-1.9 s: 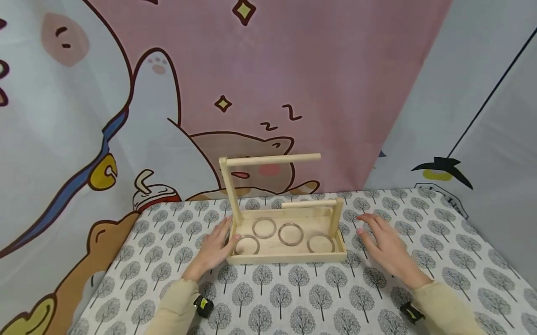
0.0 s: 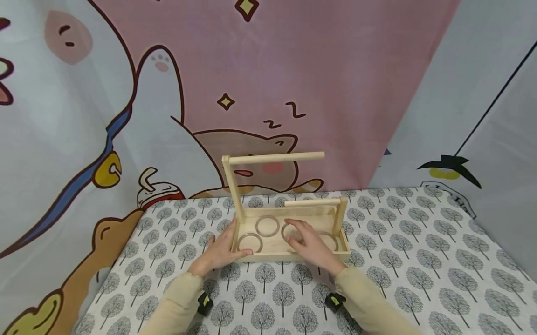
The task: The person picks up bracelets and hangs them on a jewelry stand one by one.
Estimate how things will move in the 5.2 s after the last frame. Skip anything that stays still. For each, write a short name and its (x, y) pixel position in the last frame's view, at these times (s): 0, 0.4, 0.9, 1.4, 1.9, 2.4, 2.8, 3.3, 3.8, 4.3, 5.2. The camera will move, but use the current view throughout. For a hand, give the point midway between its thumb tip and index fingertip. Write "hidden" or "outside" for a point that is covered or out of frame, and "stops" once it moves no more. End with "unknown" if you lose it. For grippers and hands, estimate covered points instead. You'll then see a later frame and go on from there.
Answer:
translucent pink bracelet: (293, 233) (293, 233) (294, 232) (293, 232) (290, 234) (289, 235) (289, 236) (288, 236) (283, 237) (282, 234) (289, 224)
right hand: (291, 229) (291, 227) (293, 225) (291, 226) (290, 233) (288, 238) (288, 237) (285, 231) (281, 235) (280, 234) (291, 222)

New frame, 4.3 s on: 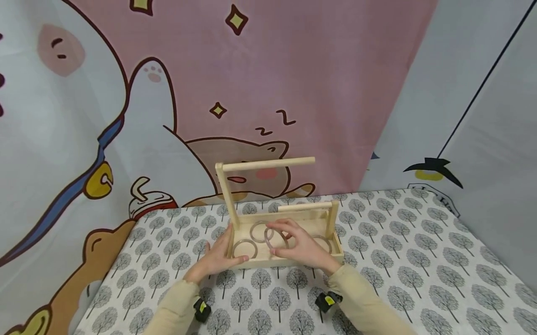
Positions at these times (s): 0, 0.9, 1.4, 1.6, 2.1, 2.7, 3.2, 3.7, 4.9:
translucent pink bracelet: (276, 238) (282, 228) (301, 213) (309, 209) (317, 200) (324, 184) (324, 170) (315, 165) (291, 164)
right hand: (274, 238) (285, 225) (305, 212) (313, 207) (321, 197) (330, 179) (330, 167) (321, 163) (297, 161)

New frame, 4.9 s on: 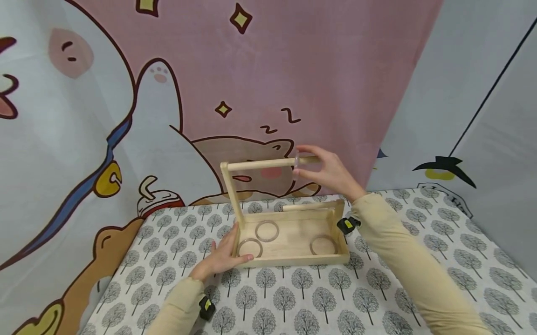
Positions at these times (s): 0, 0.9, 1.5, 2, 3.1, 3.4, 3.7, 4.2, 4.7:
translucent pink bracelet: (296, 163) (271, 168) (255, 173) stops
right hand: (301, 160) (275, 166) (259, 170) (257, 170) (260, 167) (263, 167) (264, 174) (265, 186) (261, 195)

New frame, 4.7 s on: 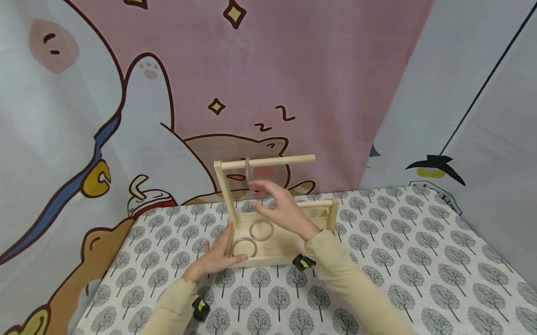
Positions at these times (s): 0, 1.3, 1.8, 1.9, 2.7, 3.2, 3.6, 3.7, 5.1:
right hand: (255, 194) (250, 225) (254, 232) (255, 233) (262, 232) (263, 231) (264, 230) (265, 231) (265, 238)

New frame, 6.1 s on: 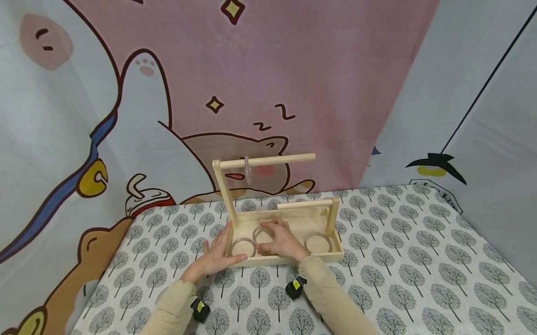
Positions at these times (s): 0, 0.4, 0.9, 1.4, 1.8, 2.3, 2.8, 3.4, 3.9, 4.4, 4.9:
translucent pink bracelet: (263, 237) (262, 235) (258, 234) (255, 234) (258, 232) (261, 222) (269, 210) (282, 201) (294, 198) (305, 192) (310, 187)
right hand: (264, 237) (263, 235) (258, 233) (254, 233) (257, 231) (263, 220) (273, 209) (286, 200) (299, 195) (311, 190) (315, 185)

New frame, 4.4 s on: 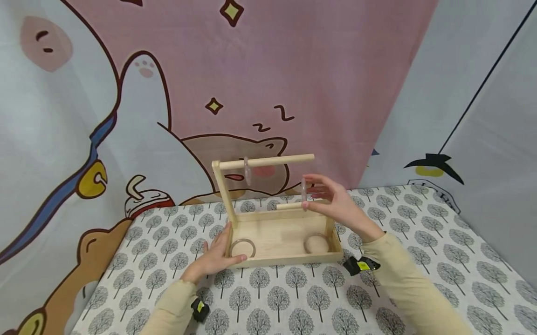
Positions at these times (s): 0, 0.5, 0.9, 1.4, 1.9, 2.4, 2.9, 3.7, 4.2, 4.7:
translucent pink bracelet: (304, 193) (310, 188) (313, 182) (317, 174) (315, 165) (309, 161) (301, 163) (289, 164) (280, 167) (271, 167)
right hand: (310, 191) (314, 186) (319, 180) (323, 171) (320, 162) (314, 159) (306, 161) (294, 163) (285, 166) (276, 166)

